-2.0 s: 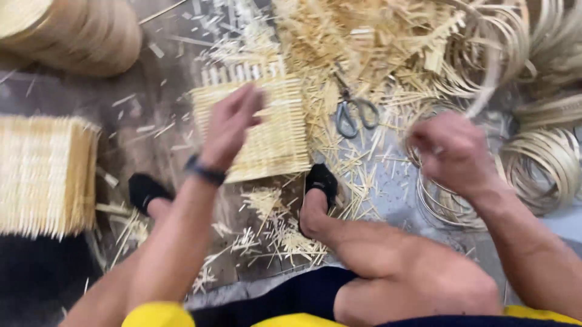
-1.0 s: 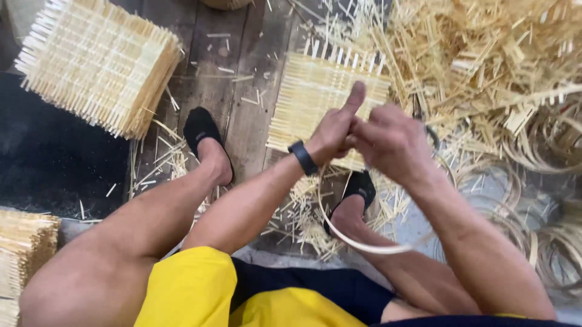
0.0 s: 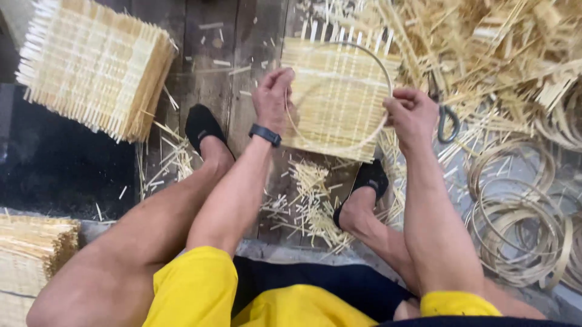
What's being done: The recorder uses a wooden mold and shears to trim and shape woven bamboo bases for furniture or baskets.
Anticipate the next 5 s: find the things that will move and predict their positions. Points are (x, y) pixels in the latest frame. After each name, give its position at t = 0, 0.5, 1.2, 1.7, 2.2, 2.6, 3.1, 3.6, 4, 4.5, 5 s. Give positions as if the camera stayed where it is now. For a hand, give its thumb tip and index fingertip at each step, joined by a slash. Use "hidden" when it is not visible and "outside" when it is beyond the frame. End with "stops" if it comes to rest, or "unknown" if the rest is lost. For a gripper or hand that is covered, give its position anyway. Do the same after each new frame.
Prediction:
thin bamboo hoop: (338, 96) (332, 102) (333, 104) (336, 116) (336, 121) (335, 120) (356, 91) (340, 116) (349, 109) (335, 114) (341, 125)
woven bamboo mat: (339, 94) (339, 94) (339, 94) (340, 106) (336, 115) (335, 117) (360, 90) (346, 118) (355, 110) (339, 115) (345, 126)
round wooden mold: hidden hidden hidden hidden hidden hidden (352, 94) (342, 114) (351, 107) (335, 112) (342, 125)
large metal shears: (441, 109) (441, 109) (441, 109) (441, 109) (441, 109) (441, 109) (441, 109) (423, 126) (449, 146) (396, 136) (391, 142)
left hand: (290, 73)/(289, 72) (289, 95)/(286, 87) (291, 98)/(286, 93) (322, 80)/(317, 69) (343, 75)/(343, 75) (339, 70)/(326, 79) (347, 97)/(347, 79) (357, 136)/(333, 89) (348, 129)/(367, 95) (356, 128)/(336, 97) (356, 146)/(358, 111)
right hand: (388, 101)/(394, 93) (378, 99)/(380, 93) (377, 103)/(382, 100) (312, 158)/(327, 111) (342, 111)/(345, 97) (353, 78)/(355, 89) (472, 151)/(477, 159) (416, 149)/(433, 136) (427, 156)/(426, 164) (377, 152)/(380, 163) (394, 148)/(406, 147)

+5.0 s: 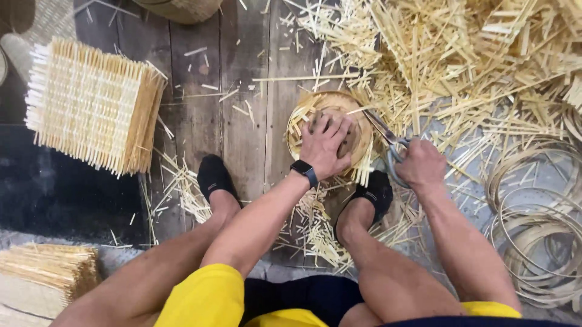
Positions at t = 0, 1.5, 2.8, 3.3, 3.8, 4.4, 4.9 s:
large metal shears: (393, 144) (389, 128) (395, 129) (394, 127) (386, 121) (417, 121) (442, 117)
left hand: (349, 151)/(347, 115) (339, 163)/(336, 108) (331, 155)/(347, 126) (351, 150)/(319, 107) (344, 159)/(344, 111) (325, 160)/(352, 124) (357, 100)/(353, 97)
right hand: (398, 150)/(413, 147) (397, 140)/(415, 133) (394, 140)/(418, 133) (398, 137)/(417, 130) (398, 140)/(415, 124) (410, 130)/(424, 126) (373, 137)/(375, 137)

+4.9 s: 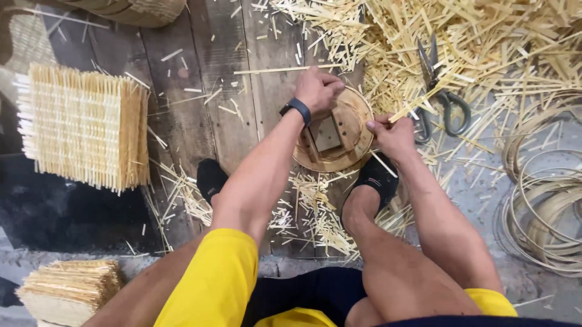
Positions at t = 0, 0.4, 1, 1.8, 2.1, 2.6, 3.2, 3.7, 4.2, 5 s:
thin bamboo hoop: (332, 128) (331, 126) (332, 126) (330, 115) (331, 119) (304, 127) (304, 126) (302, 87) hidden hidden
woven bamboo mat: hidden hidden hidden hidden hidden (304, 127) (304, 126) (302, 87) hidden hidden
round wooden mold: (330, 129) (329, 127) (327, 126) (332, 122) (336, 128) (376, 127) (393, 128) (394, 142) (393, 149) (339, 156)
left hand: (346, 86)/(342, 84) (293, 95)/(288, 95) (299, 146)/(304, 143) (298, 112)/(302, 98) (310, 107)/(313, 98) (257, 108)/(263, 107) (278, 99)/(271, 92) (321, 133)/(321, 117) unknown
right hand: (369, 123)/(371, 122) (366, 142)/(369, 140) (363, 149)/(358, 153) (331, 140)/(372, 112) (343, 138)/(373, 112) (415, 132)/(402, 103) (433, 137)/(422, 119) (434, 145)/(424, 124) (432, 146)/(425, 129) (399, 148)/(385, 119)

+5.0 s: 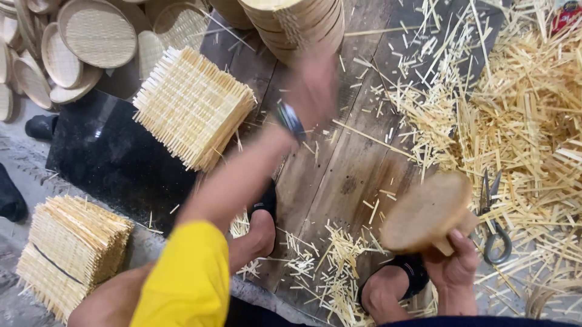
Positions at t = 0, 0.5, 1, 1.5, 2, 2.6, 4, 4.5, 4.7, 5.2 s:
round wooden mold: (429, 214) (380, 178) (376, 176) (376, 176) hidden hidden hidden hidden hidden hidden
woven bamboo mat: (186, 107) (186, 107) (189, 103) (328, 128) (385, 171) (390, 171) stops
thin bamboo hoop: hidden hidden hidden hidden hidden hidden (433, 257) (422, 201) (414, 209) (414, 181)
left hand: (329, 83)/(330, 62) (305, 144)/(299, 131) (215, 132)/(203, 124) (314, 156)/(310, 157) (338, 163)/(327, 150) (333, 154)/(319, 137) (418, 153)/(405, 197) (364, 143)/(379, 155) (399, 149)/(394, 168) (371, 133)/(376, 148)
right hand: (453, 233)/(442, 206) (408, 208)/(396, 211) (411, 214)/(400, 214) (443, 200)/(422, 196) (413, 197)/(419, 192) outside (415, 192)/(428, 200) (504, 200)/(477, 203) (491, 196)/(471, 208) (475, 208)/(480, 192)

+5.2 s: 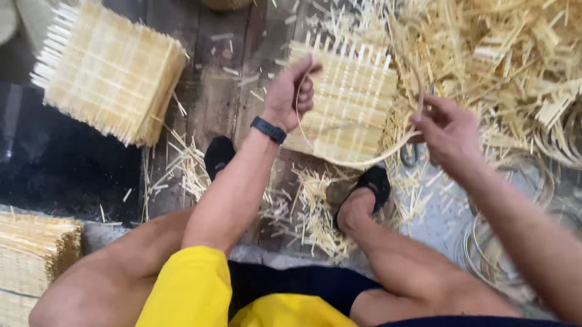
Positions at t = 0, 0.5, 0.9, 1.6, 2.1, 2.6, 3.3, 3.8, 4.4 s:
round wooden mold: hidden hidden hidden hidden hidden hidden hidden (329, 114) (347, 112)
large metal shears: (415, 141) (415, 141) (415, 141) (415, 141) (415, 141) (415, 141) (415, 141) (415, 141) (457, 132)
woven bamboo mat: (339, 102) (339, 102) (339, 102) (339, 102) (342, 94) (342, 96) (333, 97) (331, 120) (350, 113)
thin bamboo hoop: (359, 100) (330, 110) (332, 107) (333, 112) (337, 106) (335, 104) (332, 98) (330, 117) (348, 114)
left hand: (308, 57)/(317, 73) (289, 97)/(288, 89) (291, 97)/(285, 93) (292, 101)/(286, 97) (311, 82)/(305, 71) (335, 53)/(335, 55) (341, 70)/(331, 55) (308, 149)/(319, 141) (358, 140)/(335, 87)
right hand: (417, 111)/(419, 95) (372, 113)/(378, 108) (375, 108)/(380, 105) (374, 109)/(378, 108) (328, 138)/(343, 102) (312, 123)/(321, 95) (429, 61)/(422, 62) (421, 160)/(427, 153) (440, 156)/(437, 141)

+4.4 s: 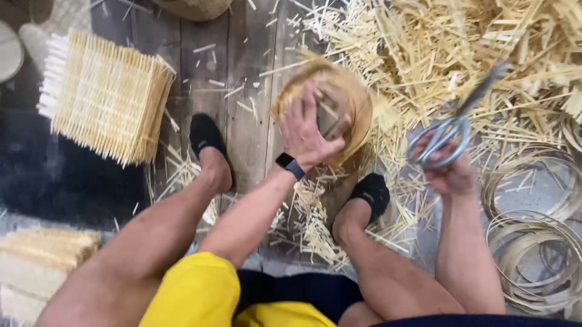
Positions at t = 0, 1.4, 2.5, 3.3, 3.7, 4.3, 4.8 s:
round wooden mold: (326, 112) (328, 133) (321, 126) (317, 131) (321, 133) (312, 129) (316, 134)
large metal shears: (455, 125) (381, 132) (381, 127) (378, 131) (365, 121) (372, 125) (369, 124)
woven bamboo mat: (325, 114) (327, 136) (319, 126) (315, 130) (319, 132) hidden hidden
thin bamboo hoop: (325, 114) (328, 134) (320, 127) (317, 131) (321, 133) (312, 129) (316, 134)
left hand: (338, 141)/(307, 87) (337, 158)/(335, 106) (340, 147)/(334, 109) (336, 156)/(330, 106) (333, 156)/(326, 107) (327, 156)/(327, 106) (314, 155)/(336, 115)
right hand: (432, 155)/(432, 137) (385, 144)/(404, 132) (389, 136)/(405, 133) (388, 147)/(400, 139) (371, 136)/(393, 125) (381, 137)/(396, 133) (374, 135)/(396, 125)

